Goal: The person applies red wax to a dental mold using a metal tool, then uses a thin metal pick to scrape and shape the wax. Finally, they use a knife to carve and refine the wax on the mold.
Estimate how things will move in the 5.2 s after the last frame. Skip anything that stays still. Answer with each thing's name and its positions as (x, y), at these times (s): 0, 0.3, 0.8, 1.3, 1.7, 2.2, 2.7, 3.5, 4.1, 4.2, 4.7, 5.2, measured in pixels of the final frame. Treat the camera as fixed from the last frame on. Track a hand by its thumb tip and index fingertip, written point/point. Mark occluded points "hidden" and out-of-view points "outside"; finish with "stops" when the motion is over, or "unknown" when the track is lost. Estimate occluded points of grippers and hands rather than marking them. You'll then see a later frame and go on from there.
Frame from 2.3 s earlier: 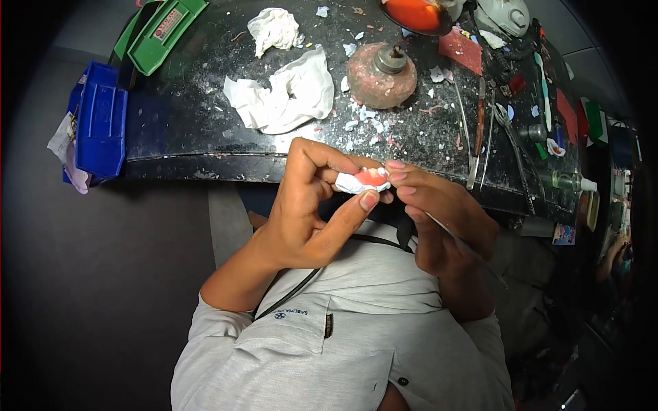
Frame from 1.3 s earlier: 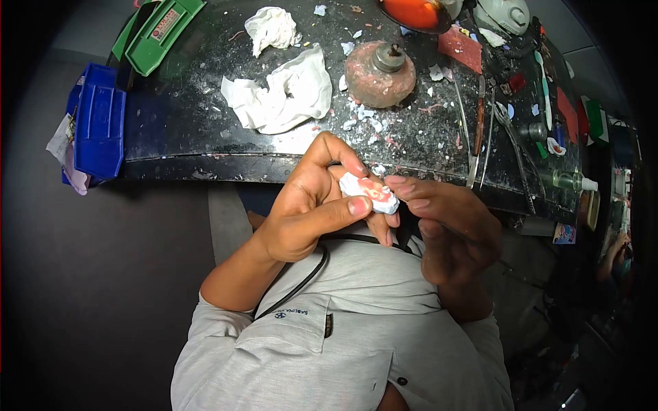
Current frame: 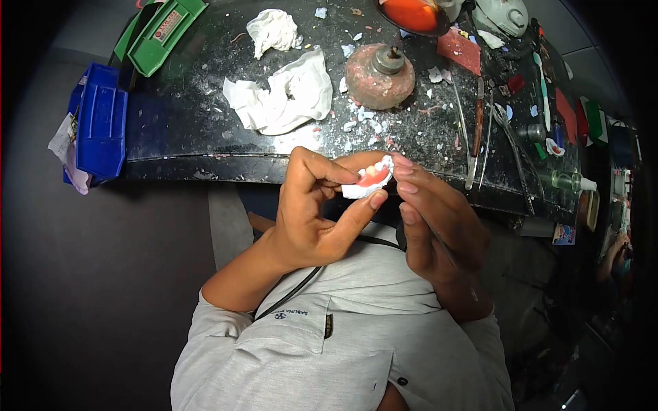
white dental mold with red wax: (369, 178) (368, 178) (369, 178) (359, 169) (361, 186) (362, 187) (370, 180) (372, 180) (368, 193) (368, 192) (373, 194) (375, 190)
flat steel scalpel: (437, 238) (436, 239) (432, 242) (455, 207) (448, 210) (449, 212) (461, 202) (448, 215) (448, 224) (449, 224) (438, 229) (442, 226)
left hand: (377, 197)/(348, 174) (377, 199)/(350, 175) (372, 201)/(348, 177) (352, 175)/(357, 143) (355, 182)/(376, 155) (356, 182)/(377, 159) (361, 174)/(380, 151) (358, 180)/(380, 143) (352, 179)/(389, 154) (351, 179)/(387, 156) (354, 182)/(385, 156) (356, 185)/(386, 157)
right hand: (404, 201)/(402, 183) (404, 199)/(403, 182) (403, 193)/(400, 178) (440, 193)/(434, 176) (417, 208)/(409, 196) (407, 208)/(405, 199) (446, 213)/(430, 191) (419, 209)/(424, 190) (410, 211)/(412, 194) (410, 210)/(412, 193) (404, 206)/(409, 195) (401, 206)/(401, 193)

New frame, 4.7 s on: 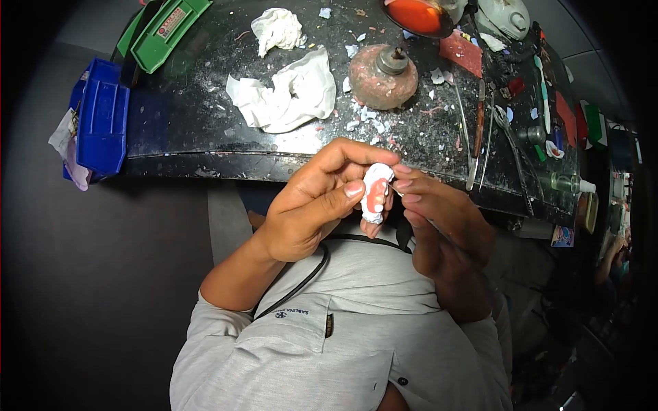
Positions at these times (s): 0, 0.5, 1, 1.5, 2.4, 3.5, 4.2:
white dental mold with red wax: (376, 192) (378, 189) (375, 175) (373, 176) (368, 172) (371, 182) (371, 180)
flat steel scalpel: (440, 228) (444, 226) (448, 212) (444, 214) (499, 191) (441, 233) (438, 239)
left hand: (358, 180)/(388, 156) (360, 183)/(389, 156) (369, 192)/(362, 156) (367, 189)/(360, 154) (356, 167)/(375, 135) (364, 173)/(387, 146) (364, 170)/(385, 146)
right hand: (407, 205)/(413, 193) (403, 205)/(403, 192) (421, 206)/(417, 190) (415, 200)/(412, 191) (490, 207)/(472, 179) (405, 204)/(402, 195) (401, 211)/(398, 200)

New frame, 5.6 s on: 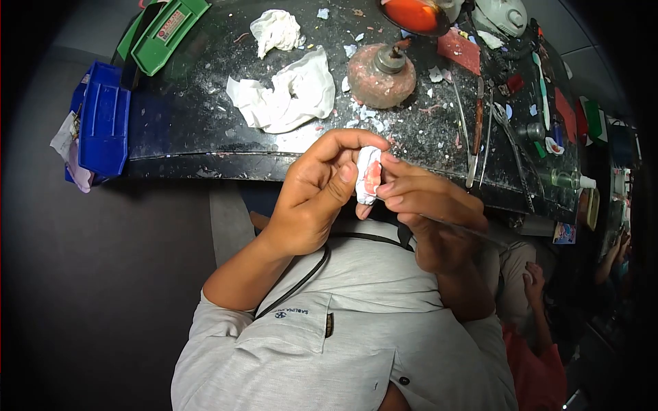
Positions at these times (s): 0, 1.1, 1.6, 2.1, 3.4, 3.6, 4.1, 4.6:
white dental mold with red wax: (369, 175) (368, 174) (369, 181) (366, 195) (369, 195) (370, 185) (371, 178) (373, 184)
flat steel scalpel: (442, 221) (483, 200) (436, 217) (440, 237) (445, 231) (457, 218) (449, 230) (451, 219)
left hand: (355, 161)/(383, 141) (368, 187)/(353, 152) (364, 190)/(358, 150) (354, 179)/(389, 164) (356, 177)/(388, 161) (359, 183)/(383, 159) (367, 197)/(350, 172) (362, 201)/(357, 166)
right hand: (401, 208)/(394, 199) (454, 189)/(451, 170) (411, 205)/(410, 189) (401, 219)/(400, 212) (410, 216)/(405, 206) (424, 212)/(420, 199) (420, 212)/(421, 194) (421, 203)/(415, 188)

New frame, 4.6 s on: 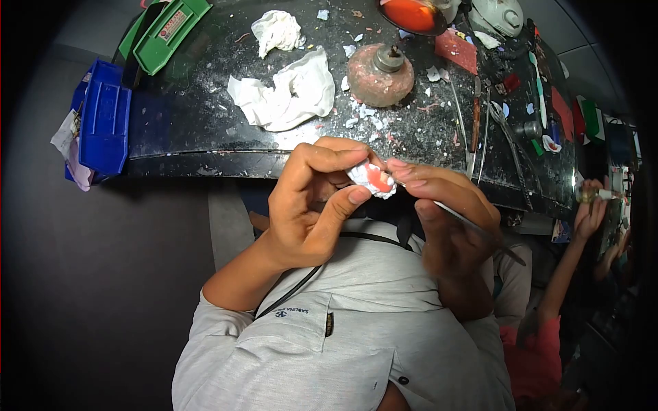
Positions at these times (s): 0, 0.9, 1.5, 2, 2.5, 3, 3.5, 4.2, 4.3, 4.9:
flat steel scalpel: (450, 212) (452, 208) (454, 201) (478, 194) (454, 222) (443, 229) (455, 220) (434, 251) stops
left hand: (363, 196)/(358, 160) (363, 192)/(362, 157) (365, 191)/(364, 157) (358, 174)/(374, 139) (356, 169)/(386, 143) (355, 171)/(387, 147) (360, 179)/(385, 145) (375, 203)/(340, 177) (376, 203)/(346, 179) (373, 201)/(349, 179)
right hand: (421, 197)/(415, 182) (423, 197)/(411, 183) (424, 192)/(412, 182) (463, 200)/(442, 173) (419, 206)/(410, 175) (407, 214)/(401, 197) (422, 217)/(413, 195) (398, 219)/(406, 195) (392, 223)/(396, 200) (394, 219)/(393, 200)

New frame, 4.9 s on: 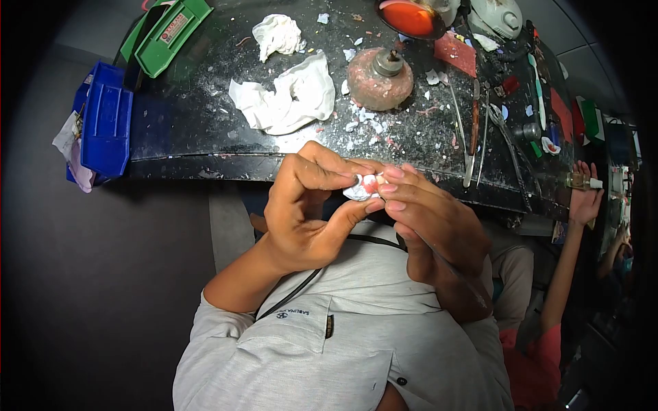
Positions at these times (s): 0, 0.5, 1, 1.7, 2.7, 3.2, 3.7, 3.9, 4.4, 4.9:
white dental mold with red wax: (365, 187) (368, 188) (372, 192) (374, 191) (380, 190) (377, 188) (375, 189) (376, 187) (370, 175) (370, 173)
flat steel scalpel: (434, 252) (441, 245) (447, 236) (454, 215) (464, 207) (449, 225) (445, 224) (440, 231) (477, 203) (462, 205)
left hand: (373, 203)/(349, 182) (368, 206)/(346, 172) (366, 205)/(356, 167) (364, 191)/(384, 151) (370, 194)/(388, 156) (366, 192)/(387, 151) (363, 186)/(386, 154) (362, 180)/(389, 154) (364, 180)/(369, 146) (361, 172)/(370, 137)
right hand: (393, 222)/(391, 202) (413, 213)/(402, 202) (409, 209)/(408, 198) (423, 201)/(416, 187) (458, 206)/(437, 183) (421, 213)/(421, 190) (417, 205)/(413, 191) (408, 202)/(406, 190) (456, 190)/(450, 170) (436, 190)/(433, 170)

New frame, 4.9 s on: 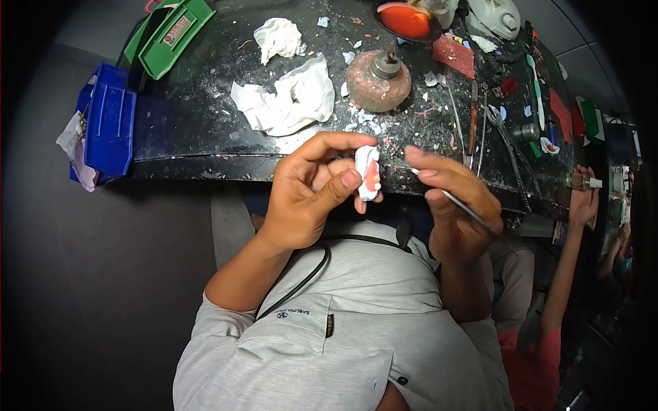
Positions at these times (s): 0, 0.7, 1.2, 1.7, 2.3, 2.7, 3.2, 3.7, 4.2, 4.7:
white dental mold with red wax: (368, 173) (366, 180) (365, 171) (371, 192) (369, 179) (329, 106) (328, 36) (345, 83) (361, 90) (358, 77)
flat steel scalpel: (458, 202) (435, 228) (457, 212) (483, 214) (450, 223) (448, 115) stops
wooden-handled wax knife: (473, 128) (473, 128) (473, 128) (473, 128) (473, 128) (478, 109) (494, 117) (513, 39) (500, 43) (504, 62)
left hand: (360, 172)/(368, 138) (359, 175)/(377, 146) (358, 172)/(368, 138) (357, 196)/(358, 149) (356, 177)/(371, 141) (319, 112)/(315, 84) (327, 32)/(326, 12) (341, 80)/(345, 61) (354, 90)/(359, 68) (346, 77)/(346, 52)
right hand: (433, 188)/(430, 169) (399, 210)/(394, 197) (439, 228)/(423, 194) (475, 225)/(470, 194) (421, 216)/(420, 210) (451, 126)/(466, 150) (494, 102)/(496, 107) (528, 39)/(521, 32) (519, 43)/(514, 31) (518, 67)/(516, 45)

